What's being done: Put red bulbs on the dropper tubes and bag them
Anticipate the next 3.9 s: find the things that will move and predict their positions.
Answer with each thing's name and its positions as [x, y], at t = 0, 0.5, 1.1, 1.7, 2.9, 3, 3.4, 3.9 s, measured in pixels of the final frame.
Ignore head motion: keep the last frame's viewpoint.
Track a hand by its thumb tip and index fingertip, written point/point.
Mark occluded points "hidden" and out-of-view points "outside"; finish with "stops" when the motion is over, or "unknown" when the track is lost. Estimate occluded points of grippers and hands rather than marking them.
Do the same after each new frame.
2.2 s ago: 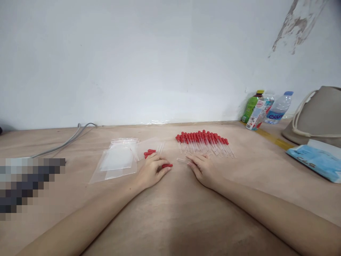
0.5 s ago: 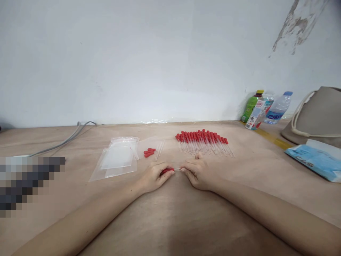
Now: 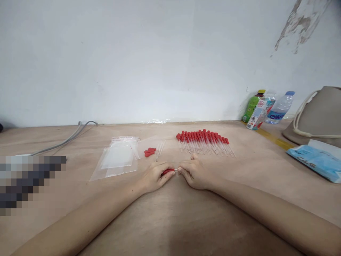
red rubber bulb: [168, 171] [172, 153] [179, 138] hidden hidden hidden hidden hidden
clear dropper tube: [180, 170] [183, 159] [184, 147] hidden hidden hidden hidden hidden
red rubber bulb: [152, 149] [152, 150] [153, 150] [151, 150] [168, 163] [167, 163] [167, 163] [168, 170]
clear dropper tube: [163, 148] [163, 148] [163, 148] [161, 149] [180, 163] [180, 163] [179, 163] [179, 169]
left hand: [174, 173]/[176, 172] [162, 157]/[163, 153] [152, 153]/[156, 150] [153, 153]/[155, 148] [169, 166]/[172, 162] [170, 166]/[172, 162] [169, 165]/[172, 162] [171, 171]/[173, 171]
right hand: [180, 169]/[182, 176] [184, 159]/[182, 163] [182, 139]/[185, 143] [163, 144]/[167, 146] [185, 166]/[180, 164] [185, 166]/[180, 164] [184, 167]/[179, 165] [183, 170]/[179, 171]

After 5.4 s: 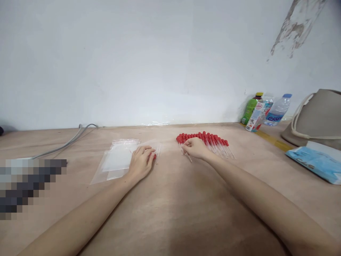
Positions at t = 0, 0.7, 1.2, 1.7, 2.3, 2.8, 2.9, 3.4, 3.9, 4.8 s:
clear dropper tube: [188, 155] [183, 152] [180, 150] [180, 150] [180, 150] [180, 150] [180, 150] [180, 150] [180, 150] hidden
red rubber bulb: hidden [153, 155] [153, 155] [153, 151] [168, 162] [167, 165] [168, 166] [169, 170] [168, 172] [172, 140]
clear dropper tube: [159, 151] [159, 151] [159, 156] [169, 152] [181, 163] [179, 167] [180, 168] [180, 170] [180, 171] [176, 150]
left hand: [153, 154]/[156, 151] [151, 153]/[154, 152] [151, 154]/[152, 155] [153, 153]/[155, 151] [167, 163]/[172, 163] [170, 166]/[171, 167] [170, 167]/[172, 168] [172, 171]/[175, 172] [173, 173]/[175, 172] [154, 160]/[154, 159]
right hand: [183, 146]/[184, 152] [167, 145]/[169, 147] [157, 153]/[162, 152] [174, 155]/[174, 156] [185, 165]/[182, 165] [183, 170]/[182, 171] [183, 170]/[181, 171] [184, 169]/[181, 171] [181, 170]/[184, 177] [174, 143]/[176, 147]

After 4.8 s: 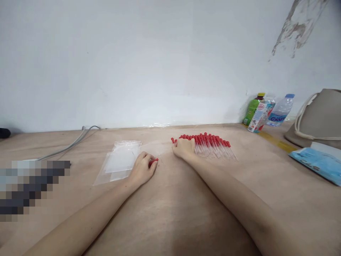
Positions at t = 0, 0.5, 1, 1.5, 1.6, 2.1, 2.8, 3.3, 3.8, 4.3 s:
red rubber bulb: [153, 161] [154, 159] [153, 158] [161, 163] [162, 162] [169, 162] [167, 162] [170, 170] [166, 168] [168, 170]
clear dropper tube: [161, 158] [163, 158] [171, 164] [186, 170] [184, 167] [178, 166] [177, 166] [178, 170] stops
left hand: [156, 161]/[155, 160] [154, 160]/[155, 160] [153, 158]/[155, 158] [164, 163]/[163, 162] [165, 163]/[165, 163] [171, 163]/[174, 162] [171, 164]/[173, 163] [172, 169]/[174, 170] [172, 169]/[173, 165] [172, 171]/[175, 170]
right hand: [175, 144]/[178, 148] [162, 152]/[167, 153] [172, 164]/[174, 165] [187, 169]/[190, 169] [186, 166]/[188, 168] [180, 165]/[181, 166] [181, 168]/[178, 166] [183, 169]/[180, 169] [184, 168]/[180, 167] [184, 168]/[182, 171]

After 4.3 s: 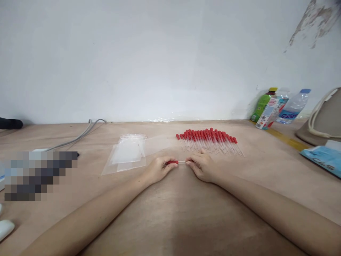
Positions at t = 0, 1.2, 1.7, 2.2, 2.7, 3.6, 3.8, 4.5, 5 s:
red rubber bulb: [173, 163] [182, 135] [178, 135] stops
clear dropper tube: [184, 163] [187, 147] [183, 145] stops
clear zip bag: [131, 150] [131, 150] [132, 151] [174, 169] [187, 176] [192, 173] [192, 172] [194, 171] [192, 164]
left hand: [177, 164]/[179, 164] [165, 154]/[162, 147] [166, 154]/[163, 151] [187, 190]/[185, 180] [162, 174]/[168, 172] [179, 181]/[181, 168] [178, 182]/[180, 172] [181, 186]/[186, 176] [178, 179]/[186, 175]
right hand: [188, 162]/[187, 165] [187, 139]/[190, 145] [180, 138]/[185, 144] [193, 168]/[188, 162] [202, 179]/[193, 168] [203, 178]/[194, 163] [203, 177]/[194, 163] [204, 176]/[195, 163] [205, 172]/[197, 156]

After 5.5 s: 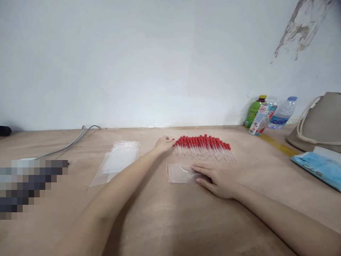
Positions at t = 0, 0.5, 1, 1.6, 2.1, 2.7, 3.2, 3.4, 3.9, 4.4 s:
red rubber bulb: [174, 145] [174, 145] [174, 145] [174, 145] [174, 145] [174, 145] [174, 144] [171, 143] [138, 158] [165, 174]
clear dropper tube: hidden [179, 153] [179, 153] [179, 153] [179, 153] [179, 153] [178, 153] [177, 153] [154, 167] [181, 177]
red rubber bulb: [173, 141] [160, 137] [143, 159] [175, 172] [171, 176] [175, 169] stops
clear dropper tube: [178, 151] [167, 148] [158, 166] [189, 174] [185, 174] [188, 169] stops
left hand: [175, 142]/[170, 140] [163, 133]/[162, 137] [145, 156]/[142, 156] [173, 173]/[172, 171] [169, 181]/[167, 179] [168, 166]/[165, 167] [176, 142]/[174, 143] [171, 138]/[170, 140] [140, 155]/[137, 154] [165, 176]/[162, 172]

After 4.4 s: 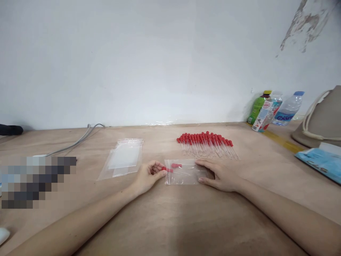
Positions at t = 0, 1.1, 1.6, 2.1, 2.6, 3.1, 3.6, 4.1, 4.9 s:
red rubber bulb: hidden hidden [183, 137] [153, 137] [147, 161] [172, 172] [177, 172] stops
clear dropper tube: hidden hidden hidden [164, 147] [160, 166] [186, 170] [190, 170] stops
red rubber bulb: [167, 169] [175, 168] stops
clear dropper tube: [182, 173] [189, 167] stops
dropper with red bulb: hidden hidden hidden hidden hidden hidden [185, 146] [183, 144] [152, 164]
left hand: [167, 171]/[164, 168] [170, 164]/[167, 158] [186, 134]/[183, 135] [153, 133]/[154, 135] [147, 159]/[145, 157] [171, 174]/[167, 165] [169, 153]/[169, 150] [185, 137]/[182, 138] [146, 157]/[144, 155]

